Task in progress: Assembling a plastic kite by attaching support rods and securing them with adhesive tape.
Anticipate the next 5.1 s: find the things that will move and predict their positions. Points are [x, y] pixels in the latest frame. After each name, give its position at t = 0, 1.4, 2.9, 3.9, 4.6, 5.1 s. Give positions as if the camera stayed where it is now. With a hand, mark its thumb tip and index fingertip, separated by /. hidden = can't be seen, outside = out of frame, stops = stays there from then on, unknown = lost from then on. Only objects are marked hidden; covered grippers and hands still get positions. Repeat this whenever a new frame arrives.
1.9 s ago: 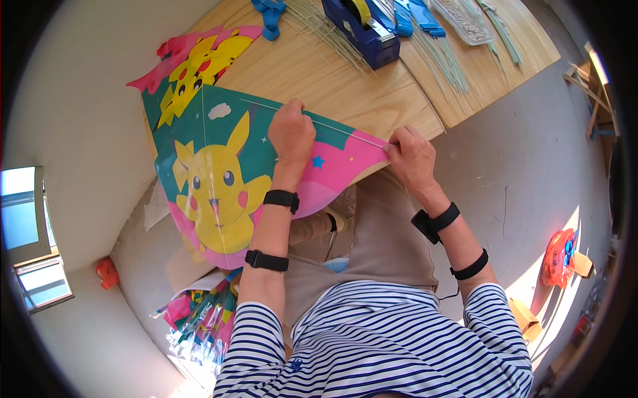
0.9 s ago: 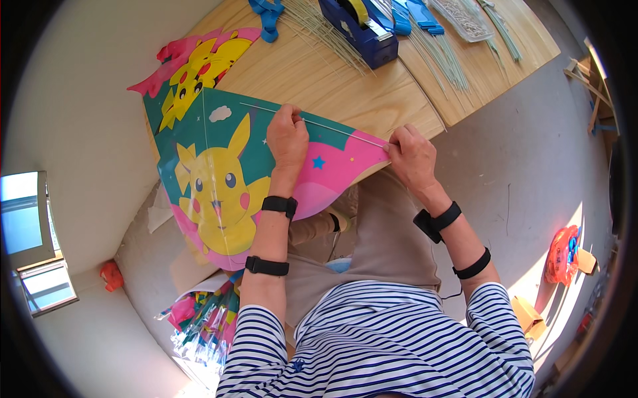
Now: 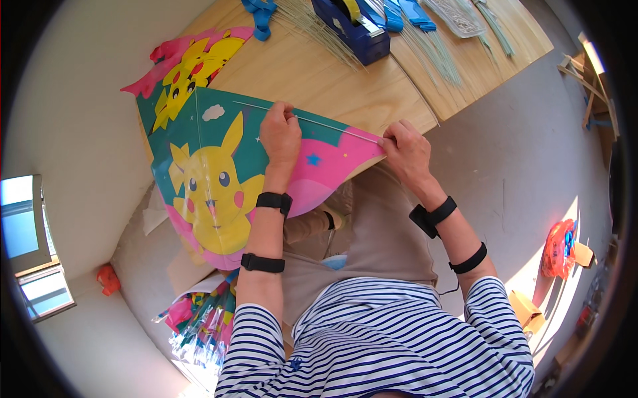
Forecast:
thin pale support rod: hidden hidden hidden hidden [325, 45] [342, 71]
left hand: [291, 116]/[290, 109] [291, 116]/[289, 109] [291, 117]/[291, 110] [292, 118]/[291, 111] [298, 157]/[293, 151] [281, 170]/[276, 162]

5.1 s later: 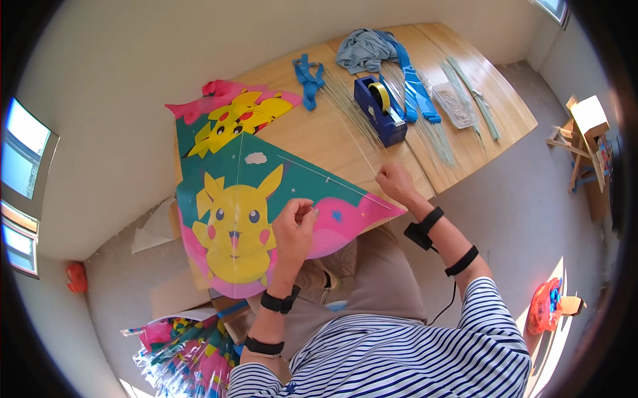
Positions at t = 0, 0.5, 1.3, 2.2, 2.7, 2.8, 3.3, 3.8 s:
thin pale support rod: [367, 147] [361, 203] [314, 216] [386, 217] [428, 204] [428, 203] [365, 143] [370, 147]
long strip of clear tape: hidden hidden [406, 141] [438, 185] [444, 223] [444, 222] [435, 215] [429, 209]
left hand: [314, 212]/[311, 205] [353, 207]/[361, 195] [303, 211]/[303, 210] [373, 208]/[374, 208] [415, 190]/[415, 192] [415, 189]/[415, 191] [355, 139]/[356, 141] [387, 132]/[384, 135]
right hand: [379, 175]/[381, 177] [416, 268]/[418, 268] [404, 166]/[406, 159] [463, 231]/[462, 235] [466, 276]/[465, 273] [464, 276]/[464, 273] [460, 276]/[460, 270] [454, 275]/[455, 274]

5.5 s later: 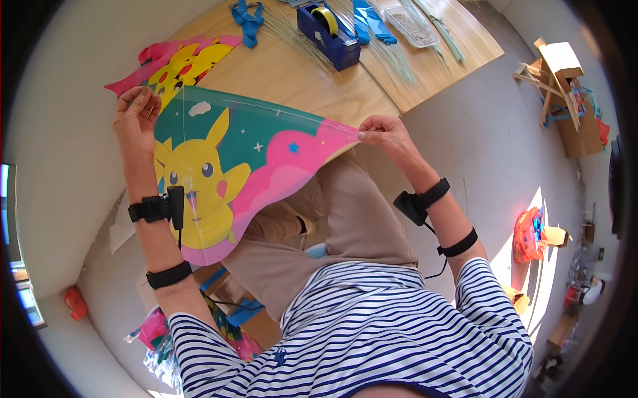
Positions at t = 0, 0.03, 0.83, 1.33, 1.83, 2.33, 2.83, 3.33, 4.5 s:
long strip of clear tape: [259, 105] [260, 106] [271, 106] [274, 107] [278, 107] [280, 111] [283, 114] [279, 103] [282, 112]
left hand: [146, 91]/[141, 89] [147, 90]/[142, 88] [186, 86]/[181, 85] [191, 88]/[187, 86] [200, 88]/[196, 87] [212, 94]/[209, 94] [213, 96]/[211, 97] [211, 78]/[208, 78] [212, 90]/[210, 91]

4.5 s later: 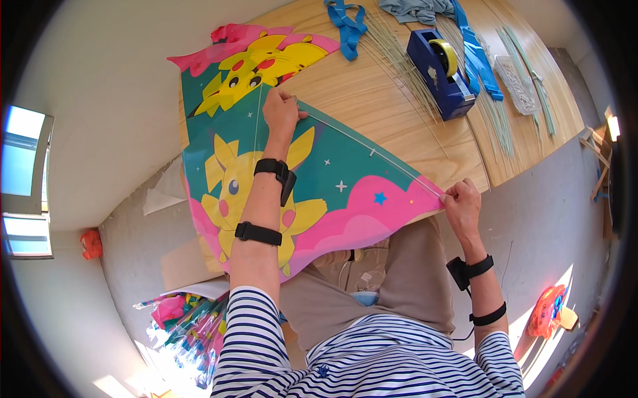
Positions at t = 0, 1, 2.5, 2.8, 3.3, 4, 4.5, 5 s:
right hand: [444, 197]/[450, 198] [444, 196]/[450, 198] [444, 197]/[450, 200] [444, 197]/[450, 200] [444, 199]/[451, 200] [443, 198]/[448, 200] [447, 197]/[453, 200] [404, 149]/[408, 149]

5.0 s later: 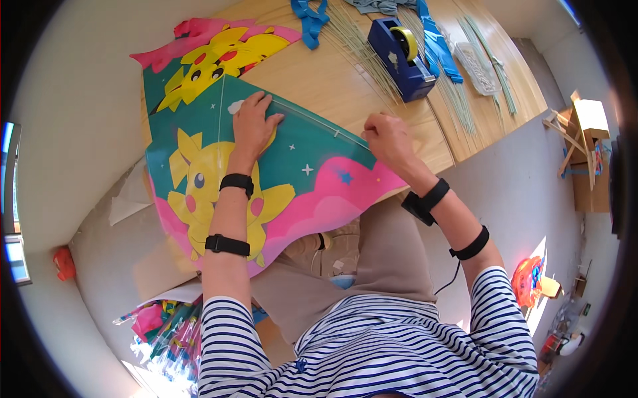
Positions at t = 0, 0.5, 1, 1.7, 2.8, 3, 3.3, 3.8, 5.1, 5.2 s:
short piece of clear tape: hidden hidden hidden hidden hidden [419, 68] [415, 67] [423, 94] [361, 130] [345, 131]
left hand: [278, 116]/[268, 97] [279, 119]/[271, 98] [280, 119]/[269, 99] [317, 149]/[315, 129] [337, 205]/[336, 189] [326, 227]/[323, 214] [332, 232]/[329, 221] [338, 235]/[335, 224] [342, 212]/[340, 195] [347, 206]/[344, 190]
right hand: [367, 131]/[370, 131] [279, 104]/[281, 100] [342, 129]/[340, 127] [341, 135]/[341, 131] [426, 82]/[428, 73] [420, 72]/[416, 67] [414, 69]/[414, 73] [429, 91]/[425, 92] [367, 118]/[367, 122] [349, 125]/[350, 128]

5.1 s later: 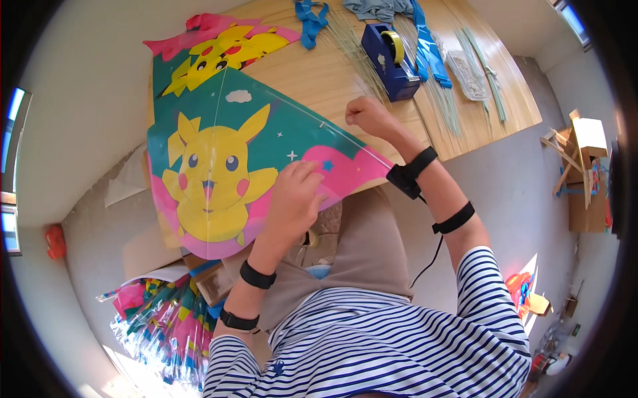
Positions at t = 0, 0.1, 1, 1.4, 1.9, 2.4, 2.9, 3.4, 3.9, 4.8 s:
short piece of clear tape: [348, 123] [333, 125] [327, 121] [326, 126] stops
short piece of clear tape: hidden hidden hidden hidden hidden hidden hidden [405, 72] [406, 79] [406, 95]
left hand: [322, 196]/[321, 180] [327, 192]/[325, 176] [327, 172]/[320, 157] [336, 169]/[329, 152] [338, 171]/[332, 148] [338, 172]/[332, 145] [338, 173]/[331, 147] [331, 172]/[325, 145] [330, 173]/[323, 143] [330, 171]/[320, 154]
right hand: [355, 114]/[355, 118] [339, 120]/[339, 123] [335, 121]/[335, 122] [334, 122]/[333, 122] [333, 123]/[341, 121] [336, 118]/[338, 116] [334, 122]/[335, 122] [409, 72]/[412, 74] [412, 73]/[409, 78] [410, 91]/[408, 95]

